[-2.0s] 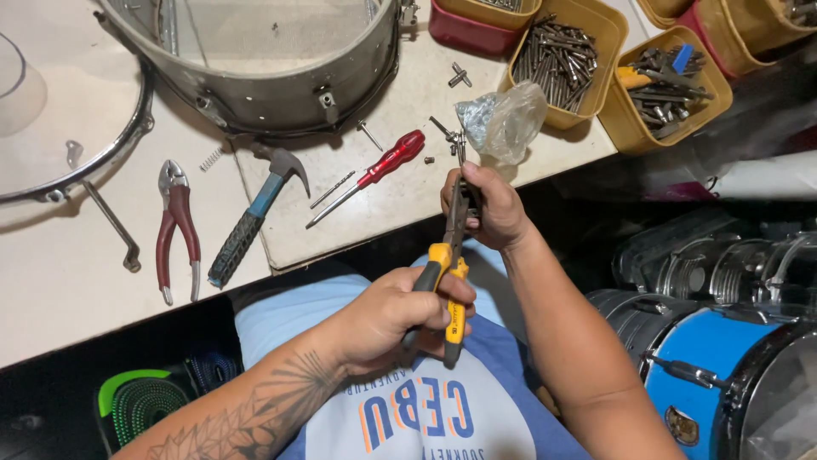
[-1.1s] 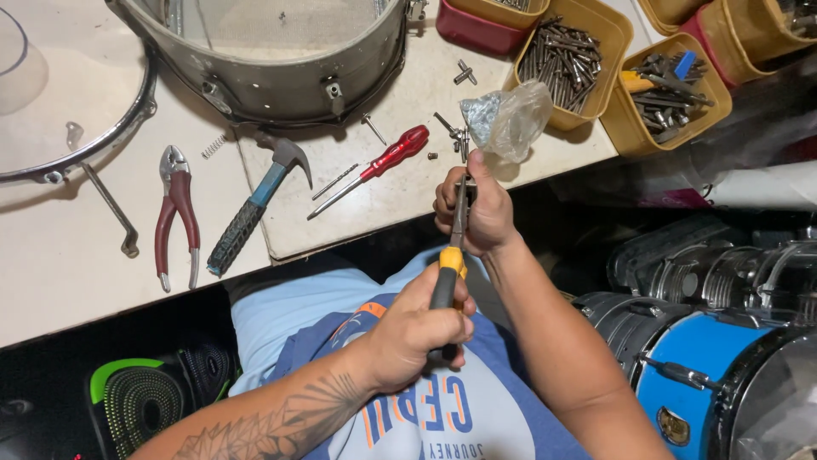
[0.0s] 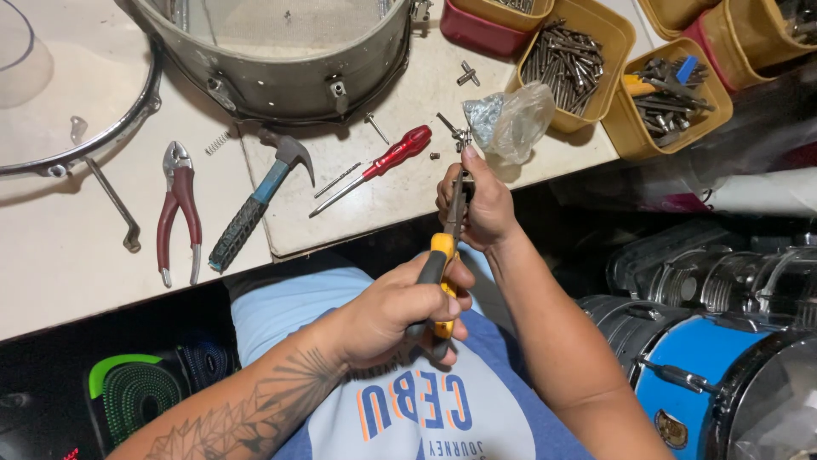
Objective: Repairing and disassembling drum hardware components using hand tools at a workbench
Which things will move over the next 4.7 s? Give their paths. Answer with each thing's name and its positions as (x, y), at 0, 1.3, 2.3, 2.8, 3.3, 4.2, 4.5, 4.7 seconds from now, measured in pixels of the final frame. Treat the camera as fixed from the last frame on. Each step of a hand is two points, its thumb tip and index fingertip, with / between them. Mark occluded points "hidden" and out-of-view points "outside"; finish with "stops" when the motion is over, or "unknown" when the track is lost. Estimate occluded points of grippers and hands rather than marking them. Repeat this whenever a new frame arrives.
left hand: (455, 308)/(471, 285) (447, 294)/(465, 275) (456, 299)/(466, 282) (462, 316)/(468, 295) (448, 299)/(464, 281) stops

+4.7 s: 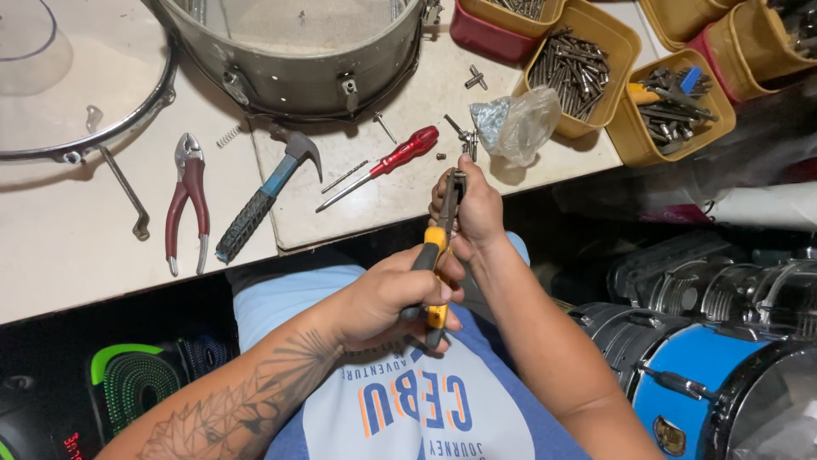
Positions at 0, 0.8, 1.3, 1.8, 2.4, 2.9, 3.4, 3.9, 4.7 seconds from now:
yellow and black long-nose pliers: (438, 240) (445, 253) (442, 249) (443, 254) (441, 241) (440, 243) (441, 250) (465, 279) (454, 272)
metal drum lug casing: (458, 187) (468, 183) (467, 180) (464, 180) (465, 178) (463, 176) (465, 177) (529, 195) (526, 191)
left hand: (448, 295)/(464, 279) (457, 331)/(468, 307) (459, 322)/(469, 296) (457, 328)/(466, 306) (462, 306)/(471, 288) (459, 309)/(467, 289) (451, 321)/(461, 298) (439, 345)/(484, 305) (444, 308)/(450, 282)
right hand: (462, 155)/(441, 191) (474, 145)/(450, 186) (468, 143)/(447, 184) (467, 147)/(444, 185) (467, 145)/(447, 183) (465, 143)/(444, 181) (468, 150)/(447, 184) (535, 167)/(506, 193) (538, 160)/(504, 183)

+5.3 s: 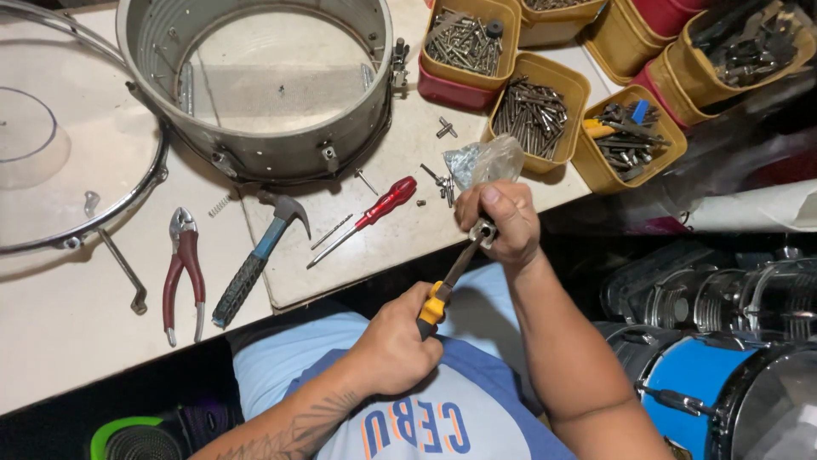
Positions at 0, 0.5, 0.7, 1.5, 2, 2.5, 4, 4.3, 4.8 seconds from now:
yellow and black long-nose pliers: (434, 307) (432, 311) (429, 313) (421, 295) (426, 286) (429, 289) (373, 283) (355, 299) (360, 279)
metal drum lug casing: (484, 231) (480, 234) (476, 235) (470, 206) (453, 212) (453, 213) (472, 219) (474, 237) (453, 227)
left hand: (428, 343)/(441, 310) (426, 347)/(441, 324) (421, 350)/(435, 330) (417, 331)/(429, 315) (438, 326)/(442, 312) (429, 326)/(436, 308) (369, 326)/(369, 269) (365, 330)/(348, 330) (370, 302)/(360, 306)
right hand: (485, 192)/(466, 227) (477, 193)/(461, 228) (473, 193)/(459, 230) (487, 161)/(446, 185) (455, 176)/(436, 217) (448, 183)/(439, 221) (482, 173)/(463, 197) (487, 189)/(454, 217) (441, 216)/(452, 214)

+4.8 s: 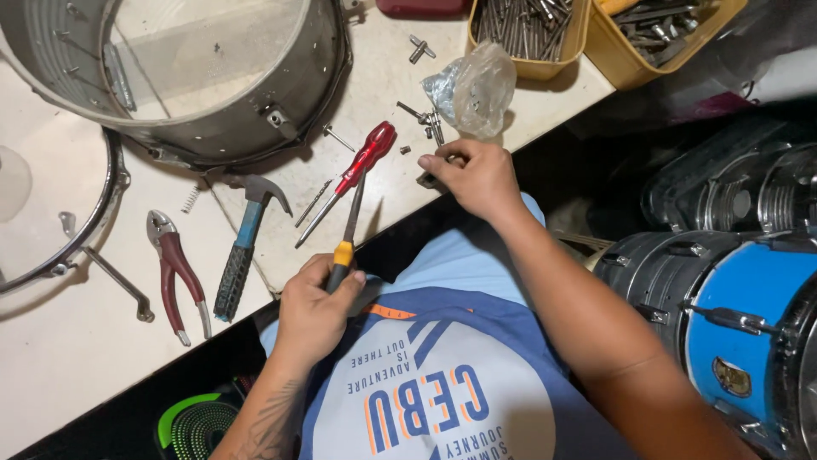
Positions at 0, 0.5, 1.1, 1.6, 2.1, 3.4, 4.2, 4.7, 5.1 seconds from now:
yellow and black long-nose pliers: (343, 254) (368, 237) (367, 237) (373, 236) (339, 239) hidden hidden hidden hidden
metal drum lug casing: (440, 172) (421, 182) (420, 184) (424, 186) (435, 184) (468, 194) hidden hidden hidden
left hand: (358, 278)/(350, 282) (376, 268)/(365, 248) (371, 270)/(361, 253) (375, 267)/(367, 252) (337, 278)/(334, 256) (413, 215)/(403, 208) (412, 187)/(402, 185) (397, 190)/(392, 190) (374, 188)/(366, 185)
right hand: (423, 163)/(437, 157) (434, 170)/(440, 168) (419, 194)/(414, 170) (430, 203)/(419, 172) (440, 199)/(436, 170) (459, 200)/(456, 198) (431, 204)/(439, 193) (429, 201)/(436, 197) (426, 199)/(435, 201)

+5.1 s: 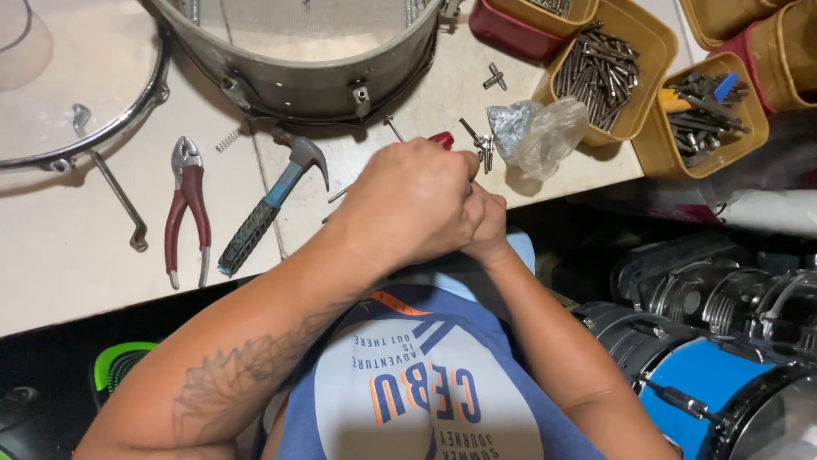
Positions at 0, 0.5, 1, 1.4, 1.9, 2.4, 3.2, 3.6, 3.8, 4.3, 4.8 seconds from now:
yellow and black long-nose pliers: hidden hidden (449, 196) (453, 194) (450, 193) (446, 194) (444, 193) (443, 193) (453, 179) (469, 167) (317, 169)
dark red-handled pliers: (188, 198) (188, 198) (188, 198) (196, 201) (175, 194) (392, 211) (419, 171) (400, 182) (245, 156) (191, 173) (192, 200)
left hand: (469, 200)/(453, 193) (490, 204)/(461, 181) (237, 237)/(184, 206) (231, 235)/(179, 207) (176, 228)/(172, 205) (340, 283)/(365, 201) (377, 250)/(401, 179) (375, 249)/(395, 190) (264, 223)/(232, 159) (281, 217)/(224, 172) (238, 109)/(274, 63)
right hand: (462, 219)/(467, 223) (455, 212)/(459, 223) (444, 208)/(447, 213) (439, 204)/(441, 211) (442, 206)/(443, 213) (443, 207)/(442, 207) (445, 214)/(442, 209) (437, 209)/(443, 211) (441, 200)/(448, 211) (443, 198)/(444, 222) (517, 216)/(456, 216)

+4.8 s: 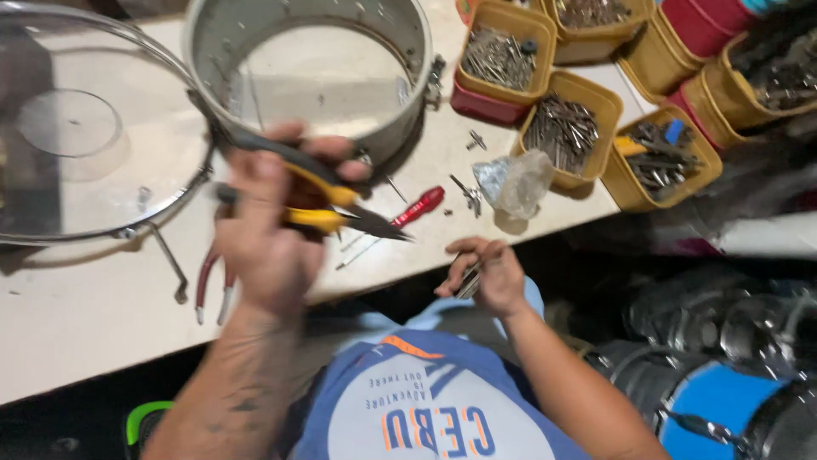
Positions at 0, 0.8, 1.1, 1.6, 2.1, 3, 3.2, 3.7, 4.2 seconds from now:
yellow and black long-nose pliers: (325, 207) (353, 271) (361, 265) (320, 271) (286, 251) (280, 230) stops
metal drum lug casing: (468, 281) (638, 360) (644, 363) (583, 312) (491, 279) (440, 263) (443, 256) (457, 255) (457, 255)
red-handled screwdriver: (400, 221) (400, 221) (400, 221) (400, 221) (400, 221) (400, 221) (400, 221) (408, 214) (424, 200)
left hand: (272, 163)/(294, 134) (341, 230)/(350, 220) (360, 231)/(362, 218) (336, 256)/(341, 234) (318, 284)/(321, 264) (447, 278)/(435, 261) (443, 270)/(434, 252) (422, 212)/(424, 195) (431, 216)/(433, 163)
right hand: (498, 243)/(448, 251) (595, 413)/(750, 363) (589, 435)/(751, 365) (625, 284)/(601, 258) (497, 231)/(491, 234) (460, 256)/(457, 221) (442, 272)/(449, 241) (453, 269)/(461, 243) (455, 267)/(459, 245)

